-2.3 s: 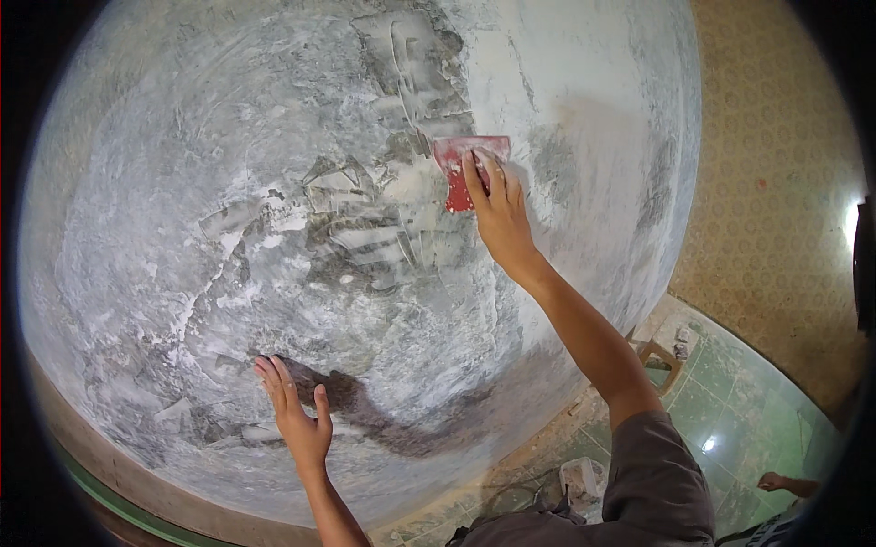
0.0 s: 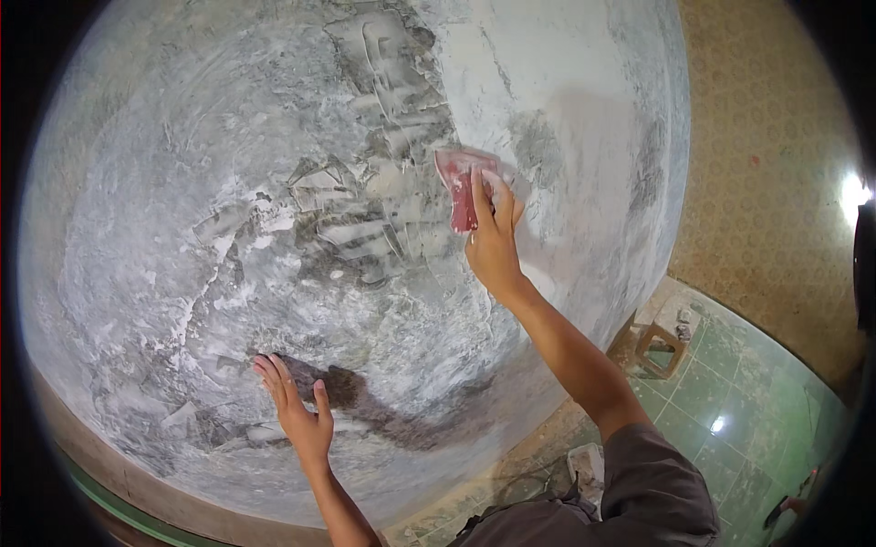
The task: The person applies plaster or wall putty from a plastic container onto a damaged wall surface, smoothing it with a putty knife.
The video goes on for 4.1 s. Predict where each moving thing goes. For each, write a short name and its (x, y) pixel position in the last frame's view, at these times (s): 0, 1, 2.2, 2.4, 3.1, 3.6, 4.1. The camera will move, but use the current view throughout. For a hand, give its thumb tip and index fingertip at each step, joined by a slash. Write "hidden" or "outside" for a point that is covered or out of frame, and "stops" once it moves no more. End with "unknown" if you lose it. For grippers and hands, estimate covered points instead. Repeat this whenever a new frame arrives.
red plastic putty scraper: (468, 183) (465, 169) (420, 83) (390, 22) (478, 116) (392, 48) (408, 41)
right hand: (480, 229)/(466, 173) (472, 206)/(459, 157) (450, 126)/(423, 73) (420, 56)/(387, 12) (491, 145)/(467, 103) (423, 90)/(378, 47) (447, 90)/(401, 35)

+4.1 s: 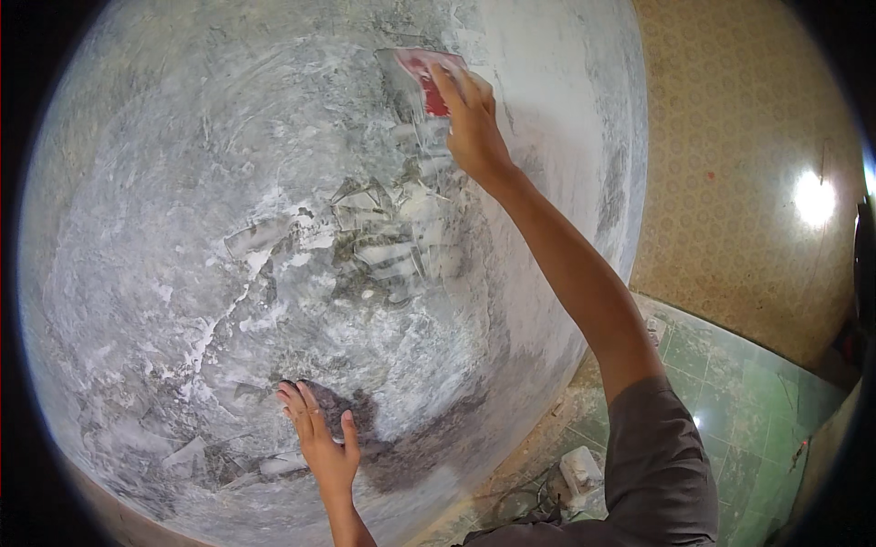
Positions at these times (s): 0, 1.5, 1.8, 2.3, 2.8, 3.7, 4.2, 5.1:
red plastic putty scraper: (433, 78) (437, 97) (402, 90) (424, 155) (427, 170) (452, 213) (460, 208) (451, 222)
right hand: (460, 126)/(431, 73) (468, 138)/(450, 82) (435, 121)/(411, 76) (457, 187)/(429, 145) (452, 208)/(435, 160) (471, 250)/(457, 204) (472, 242)/(466, 199) (468, 253)/(451, 215)

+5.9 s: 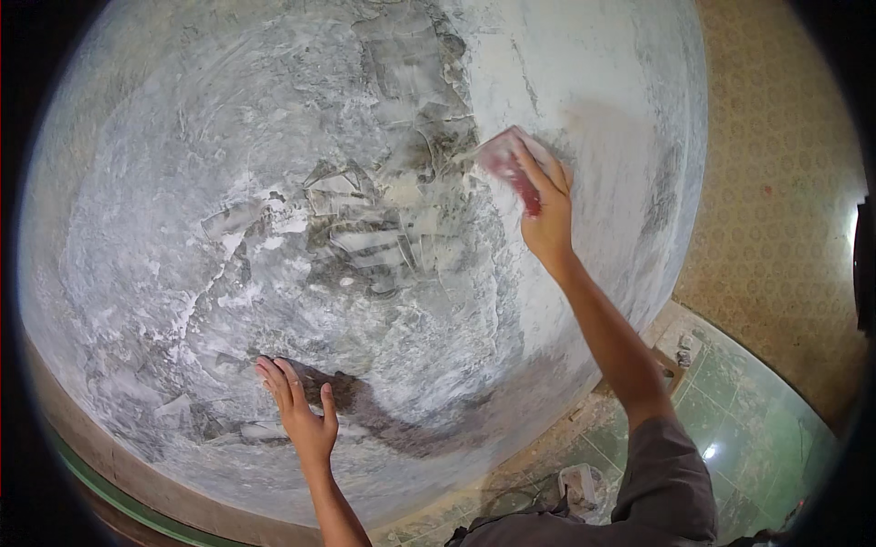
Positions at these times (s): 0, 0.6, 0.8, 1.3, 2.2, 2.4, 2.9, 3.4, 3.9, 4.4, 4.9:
red plastic putty scraper: (511, 164) (473, 118) (456, 164) (478, 171) (465, 177) (469, 222) (561, 378) (613, 532) (628, 530) (669, 495) (669, 495)
right hand: (521, 181)/(515, 142) (483, 161)/(489, 128) (478, 195)/(466, 158) (488, 203)/(482, 173) (486, 214)/(473, 173) (494, 254)/(473, 222) (569, 395)/(567, 393) (628, 536)/(619, 539) (638, 536)/(632, 538) (678, 499)/(674, 501) (680, 494)/(677, 498)

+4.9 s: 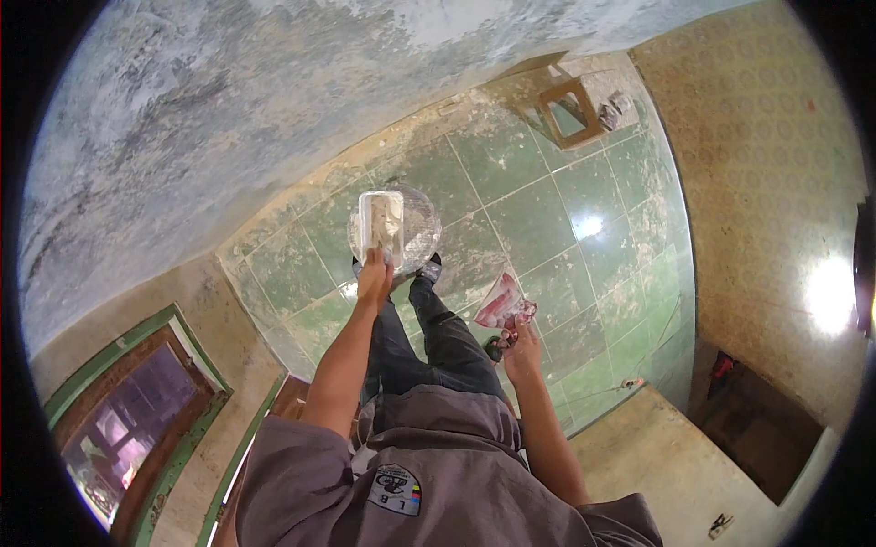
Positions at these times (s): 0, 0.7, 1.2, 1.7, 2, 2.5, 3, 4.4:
red plastic putty scraper: (505, 305) (476, 312) (457, 316) (444, 311) (440, 311) (434, 279) (391, 231) (349, 248)
putty knife with plaster-coated gray handle: (378, 238) (389, 222) (378, 218) (376, 207) (380, 235) (376, 252) (362, 239) (380, 223)
left hand: (391, 261)/(382, 249) (386, 235)/(380, 228) (382, 235)/(376, 227) (386, 220)/(379, 213) (391, 252)/(383, 247) (384, 271)/(376, 262) (374, 256)/(362, 240) (346, 266)/(360, 254)
right hand: (519, 316)/(513, 317) (488, 319)/(483, 317) (469, 323)/(464, 320) (458, 319)/(454, 318) (454, 319)/(451, 317) (440, 292)/(439, 291) (389, 248)/(380, 235) (388, 244)/(391, 221)

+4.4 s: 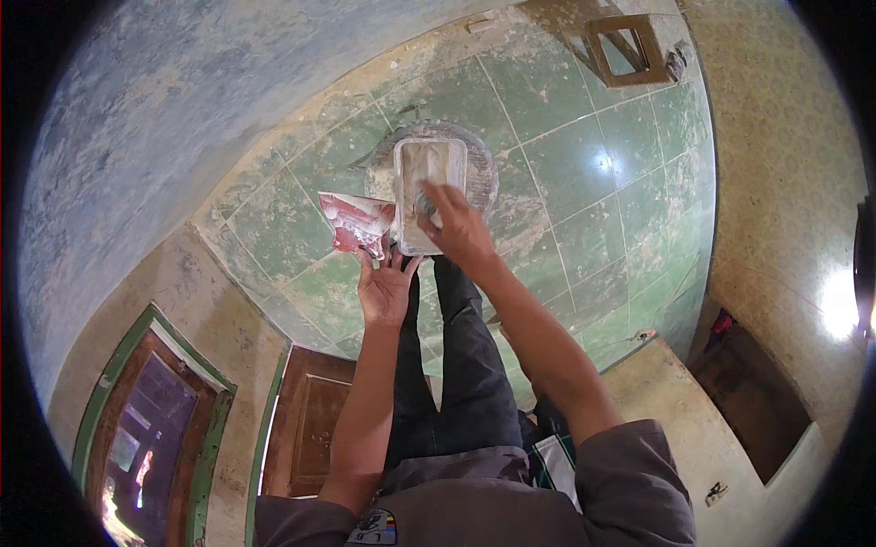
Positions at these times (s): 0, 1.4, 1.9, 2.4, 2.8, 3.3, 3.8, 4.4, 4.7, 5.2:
putty knife with plaster-coated gray handle: (426, 202) (435, 231) (437, 229) (423, 189) (423, 180) (434, 199) (432, 215) (446, 219) (435, 211) (441, 223)
right hand: (420, 217)/(424, 183) (436, 250)/(444, 216) (436, 247)/(435, 209) (441, 210)/(416, 189) (446, 204)/(413, 183) (451, 214)/(425, 192) (448, 229)/(428, 204) (448, 233)/(442, 205) (435, 229)/(432, 204) (444, 242)/(435, 213)

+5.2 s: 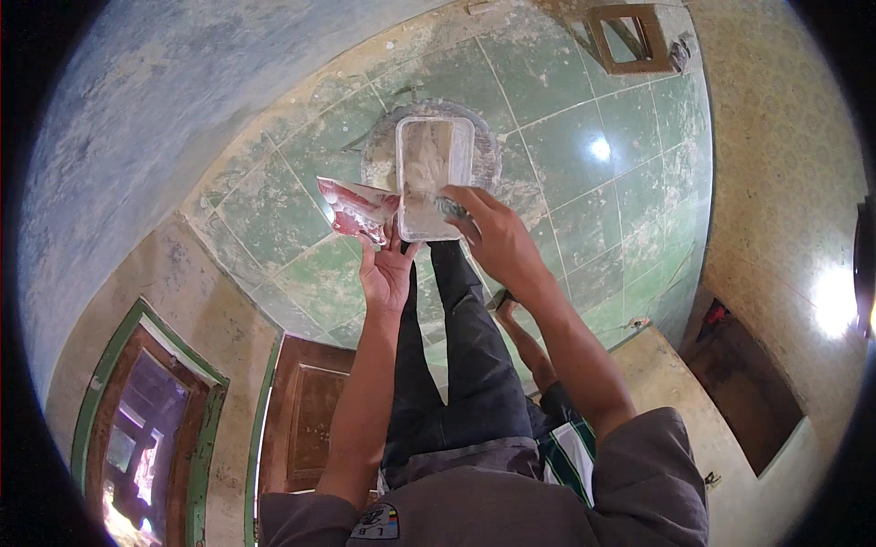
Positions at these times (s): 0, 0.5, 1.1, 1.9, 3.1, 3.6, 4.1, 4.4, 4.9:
putty knife with plaster-coated gray handle: (449, 205) (452, 223) (443, 233) (444, 175) (438, 160) (438, 198) (440, 182) (427, 210) (453, 213)
right hand: (451, 226)/(443, 194) (454, 235)/(447, 206) (450, 250)/(442, 222) (454, 197)/(446, 167) (442, 179)/(437, 150) (454, 213)/(443, 182) (450, 203)/(438, 173) (442, 223)/(423, 197) (462, 226)/(457, 195)

